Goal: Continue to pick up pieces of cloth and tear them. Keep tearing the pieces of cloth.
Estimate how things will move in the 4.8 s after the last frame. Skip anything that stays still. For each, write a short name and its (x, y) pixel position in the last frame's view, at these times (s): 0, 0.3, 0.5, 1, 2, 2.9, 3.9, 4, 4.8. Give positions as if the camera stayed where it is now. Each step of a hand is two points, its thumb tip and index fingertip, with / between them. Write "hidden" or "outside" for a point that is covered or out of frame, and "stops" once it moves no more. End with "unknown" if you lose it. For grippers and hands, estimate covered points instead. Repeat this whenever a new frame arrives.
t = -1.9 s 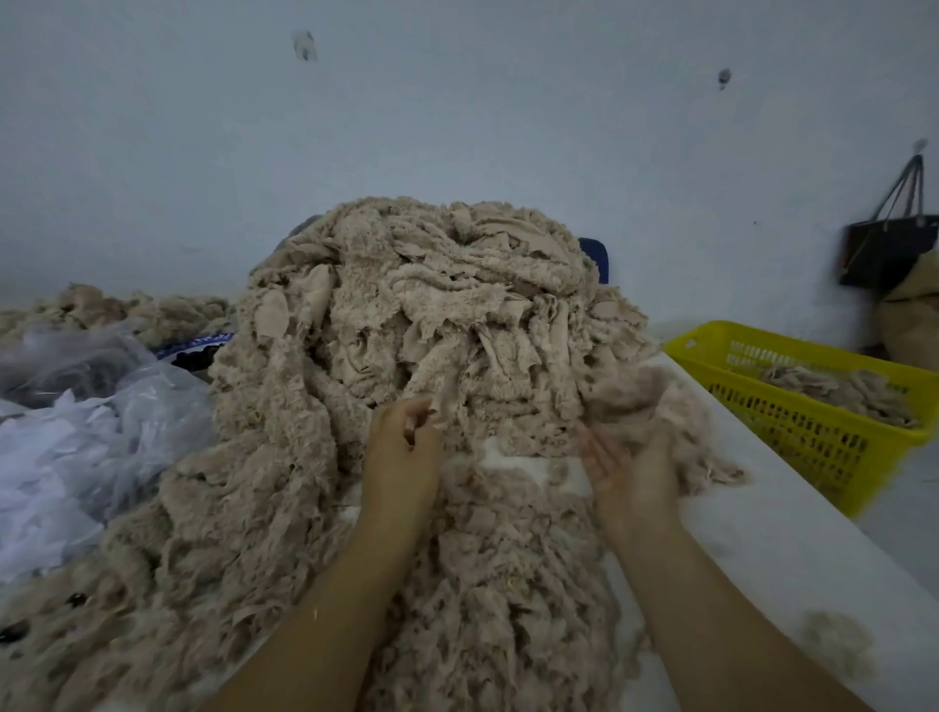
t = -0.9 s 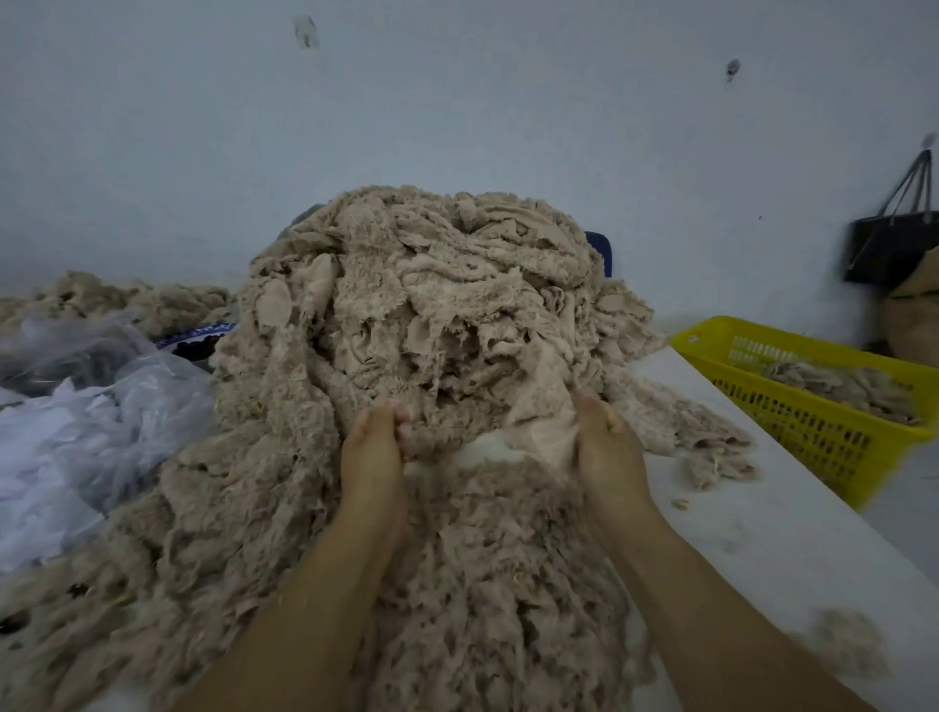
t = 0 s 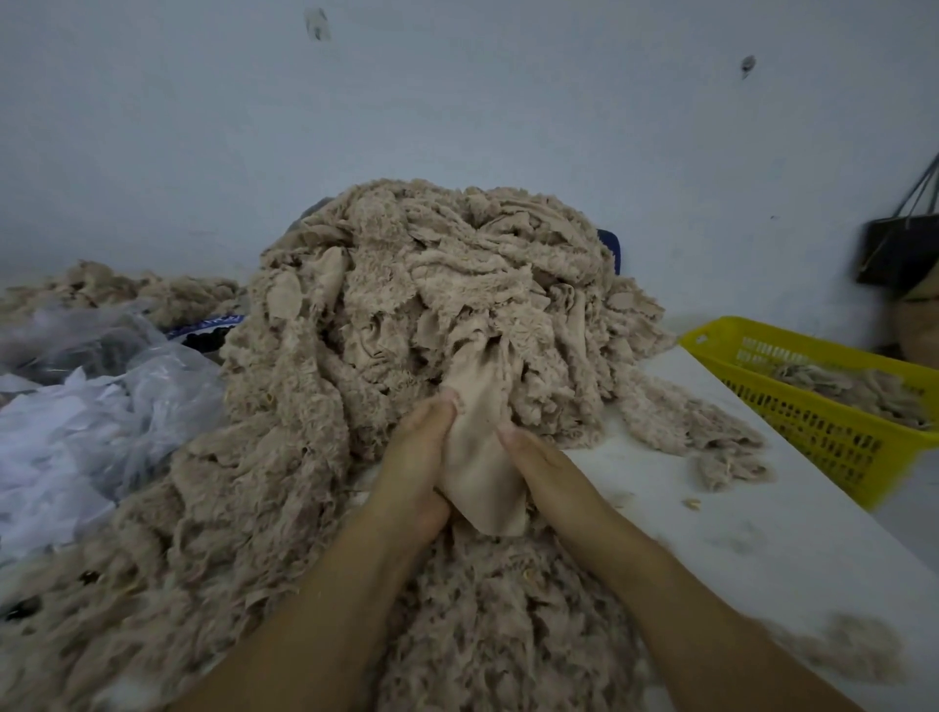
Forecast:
beige fuzzy cloth piece: (481, 448) (524, 465) (519, 474) (486, 488) (466, 435) (511, 476) (504, 461) (460, 427) (497, 458)
left hand: (462, 397)/(484, 404) (531, 429)/(540, 458) (528, 431)/(528, 460) (464, 394)/(489, 405) (454, 420)/(465, 410) (523, 434)/(507, 456) (486, 409)/(497, 424) (424, 379)/(447, 397) (484, 402)/(501, 411)
right hand: (491, 421)/(469, 449) (543, 398)/(519, 410) (552, 404)/(530, 412) (506, 416)/(520, 458) (538, 398)/(538, 416) (527, 398)/(540, 441) (575, 373)/(572, 432) (585, 370)/(588, 427) (530, 405)/(508, 415)

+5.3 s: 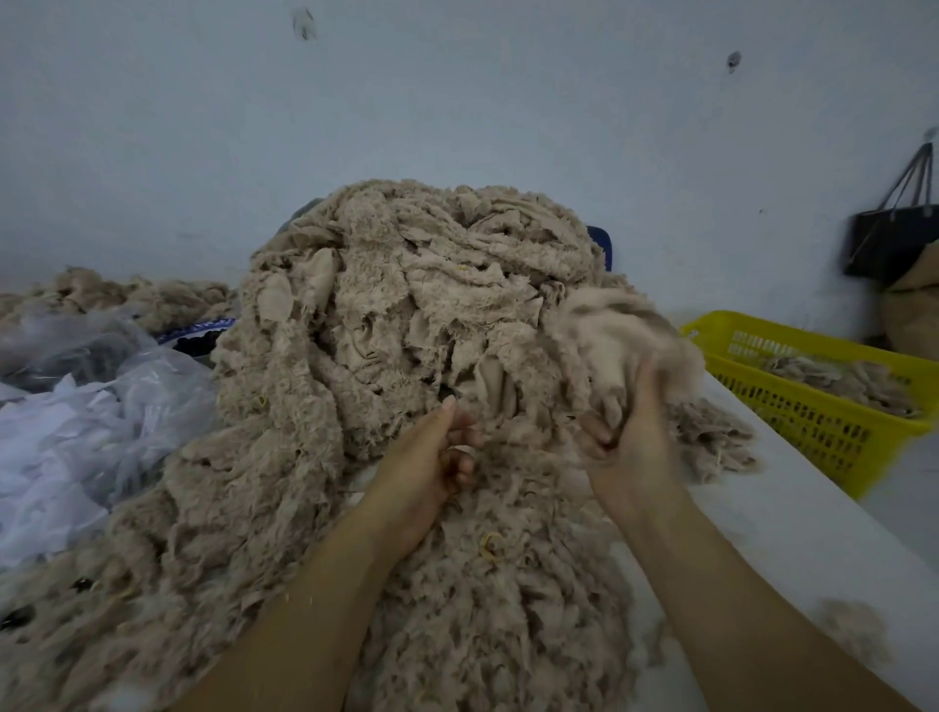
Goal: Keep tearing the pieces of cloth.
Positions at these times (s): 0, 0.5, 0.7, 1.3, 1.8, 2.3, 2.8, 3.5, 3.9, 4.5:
beige fuzzy cloth piece: (619, 349) (667, 401) stops
beige fuzzy cloth piece: (516, 379) (518, 382) (517, 393) (465, 418) (525, 411) (470, 448) (513, 421) (515, 399) (465, 431) (487, 443)
left hand: (457, 399)/(482, 422) (506, 432)/(518, 447) (492, 428)/(511, 441) (435, 397)/(467, 398) (547, 466)/(531, 511) (386, 376)/(437, 367) (380, 388)/(386, 391) (464, 414)/(486, 425) (410, 386)/(426, 385) (390, 385)/(391, 400)
right hand: (627, 356)/(592, 384) (542, 399)/(517, 421) (530, 421)/(515, 424) (477, 443)/(506, 507) (543, 408)/(519, 417) (541, 387)/(548, 384) (546, 391)/(529, 415) (576, 371)/(551, 369) (478, 424)/(488, 463) (562, 375)/(540, 391)

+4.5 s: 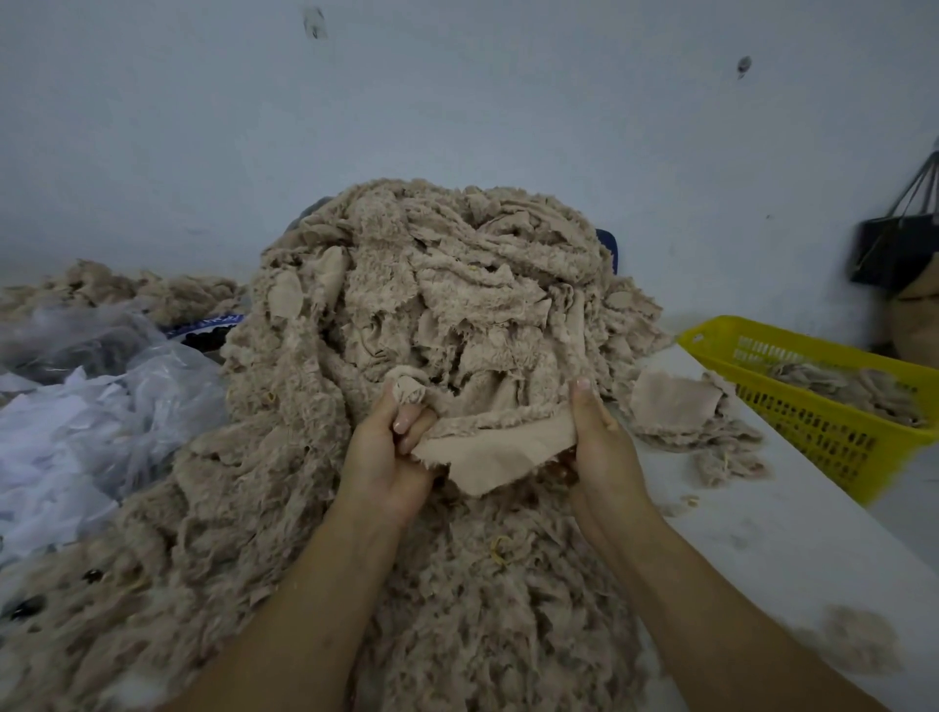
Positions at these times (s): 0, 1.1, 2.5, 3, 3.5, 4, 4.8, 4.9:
beige fuzzy cloth piece: (496, 443) (491, 424) (717, 409) stops
beige fuzzy cloth piece: hidden hidden (483, 402) (515, 419) (486, 456) (460, 440) (529, 420) (530, 410)
left hand: (400, 384)/(401, 399) (446, 378)/(475, 398) (470, 400)/(500, 429) (527, 436)/(546, 446) (485, 414)/(511, 415) (407, 386)/(429, 398) (498, 442)/(481, 462) (460, 413)/(460, 421)
right hand: (572, 377)/(550, 392) (482, 429)/(474, 444) (469, 453)/(454, 496) (521, 399)/(490, 419) (521, 424)/(540, 452) (498, 441)/(527, 465) (579, 397)/(576, 421) (584, 399)/(605, 432)

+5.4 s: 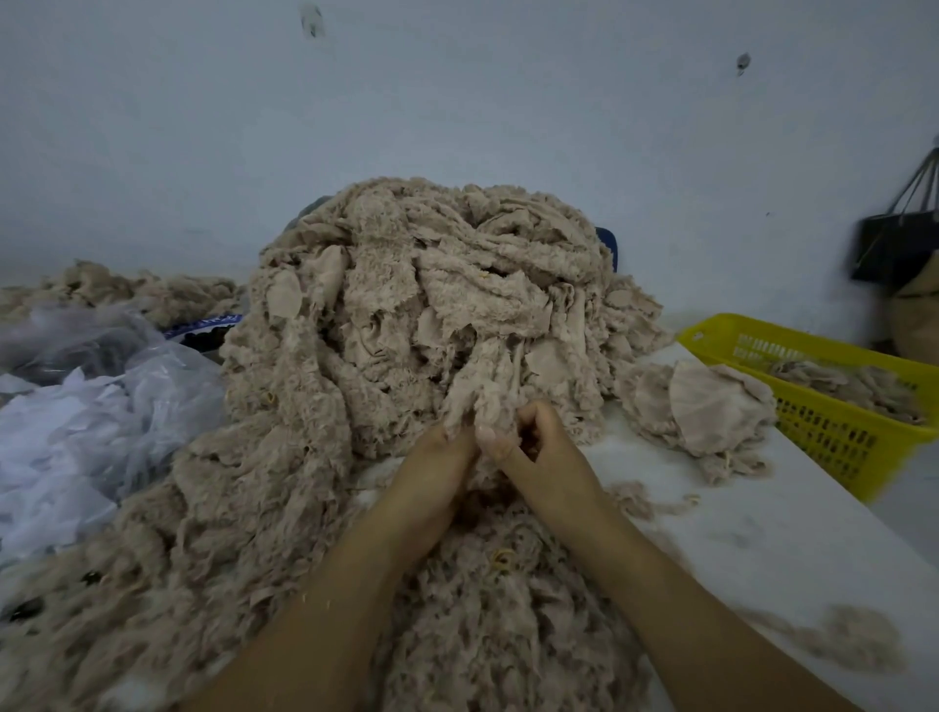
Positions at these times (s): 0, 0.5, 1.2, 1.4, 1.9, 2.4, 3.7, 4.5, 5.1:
beige fuzzy cloth piece: (491, 418) (549, 410) (505, 454) (515, 473) (560, 443) (590, 450) (745, 405) stops
beige fuzzy cloth piece: hidden (481, 377) (481, 377) (481, 377) (481, 377) (481, 377) (505, 380) (452, 392) (500, 422)
left hand: (498, 423)/(516, 415) (411, 387)/(442, 404) (481, 416)/(489, 410) (507, 437)/(515, 442) (558, 444)/(539, 419) (447, 376)/(463, 429) (485, 387)/(484, 410) (412, 380)/(437, 371) (475, 381)/(494, 386)
right hand: (475, 426)/(506, 438) (588, 393)/(573, 387) (518, 401)/(494, 409) (513, 414)/(495, 415) (575, 406)/(540, 403) (587, 405)/(551, 401) (559, 407)/(542, 428) (481, 467)/(514, 482) (539, 400)/(539, 372)

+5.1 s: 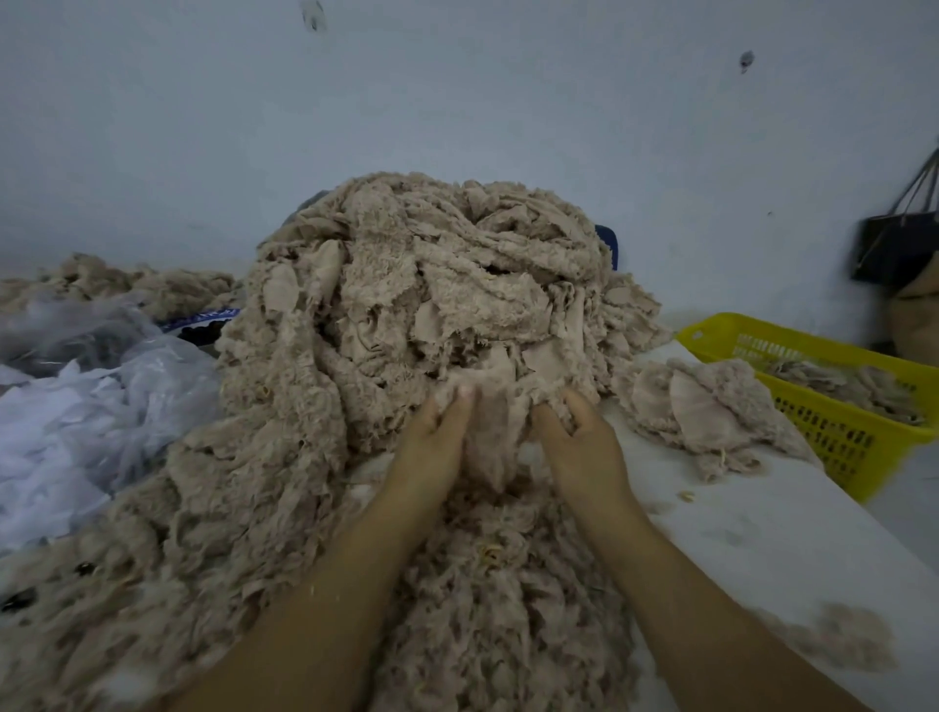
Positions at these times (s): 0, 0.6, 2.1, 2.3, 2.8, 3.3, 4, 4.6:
beige fuzzy cloth piece: (494, 418) (484, 426) (731, 398) stops
beige fuzzy cloth piece: hidden hidden (524, 383) (527, 438) (501, 417) (462, 419) (545, 449) (463, 435)
left hand: (470, 377)/(489, 382) (460, 395)/(478, 389) (505, 398)/(518, 432) (530, 419)/(536, 467) (489, 382)/(512, 412) (445, 378)/(470, 386) (563, 462)/(554, 495) (453, 381)/(490, 397)
right hand: (534, 396)/(535, 369) (511, 396)/(502, 389) (557, 397)/(528, 426) (526, 402)/(499, 438) (494, 411)/(501, 464) (464, 442)/(489, 494) (567, 395)/(538, 409) (446, 459)/(481, 493)

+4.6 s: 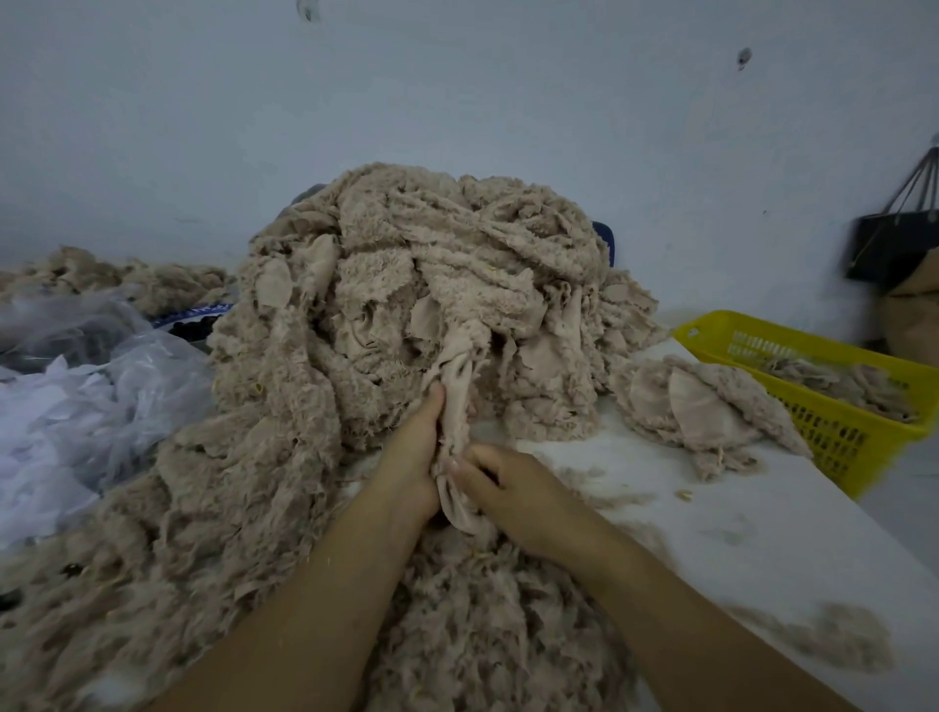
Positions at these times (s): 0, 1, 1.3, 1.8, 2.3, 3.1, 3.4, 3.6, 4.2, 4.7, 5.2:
beige fuzzy cloth piece: (459, 433) (470, 448) (488, 448) (538, 470) (440, 425) (478, 418) (439, 413) (408, 417) (447, 414) (423, 412) (490, 445)
left hand: (449, 378)/(486, 394) (462, 392)/(487, 402) (478, 395)/(494, 402) (528, 411)/(540, 428) (384, 378)/(392, 368) (431, 378)/(449, 396) (403, 377)/(428, 377) (387, 387)/(405, 373) (421, 383)/(444, 378) (400, 379)/(422, 372) (459, 385)/(473, 384)
right hand: (442, 457)/(477, 491) (465, 453)/(496, 483) (494, 411)/(462, 439) (572, 405)/(555, 420) (472, 443)/(481, 474) (556, 369)/(536, 415) (476, 437)/(489, 476) (545, 382)/(544, 448) (461, 438)/(481, 475) (537, 384)/(522, 455) (487, 427)/(480, 417)

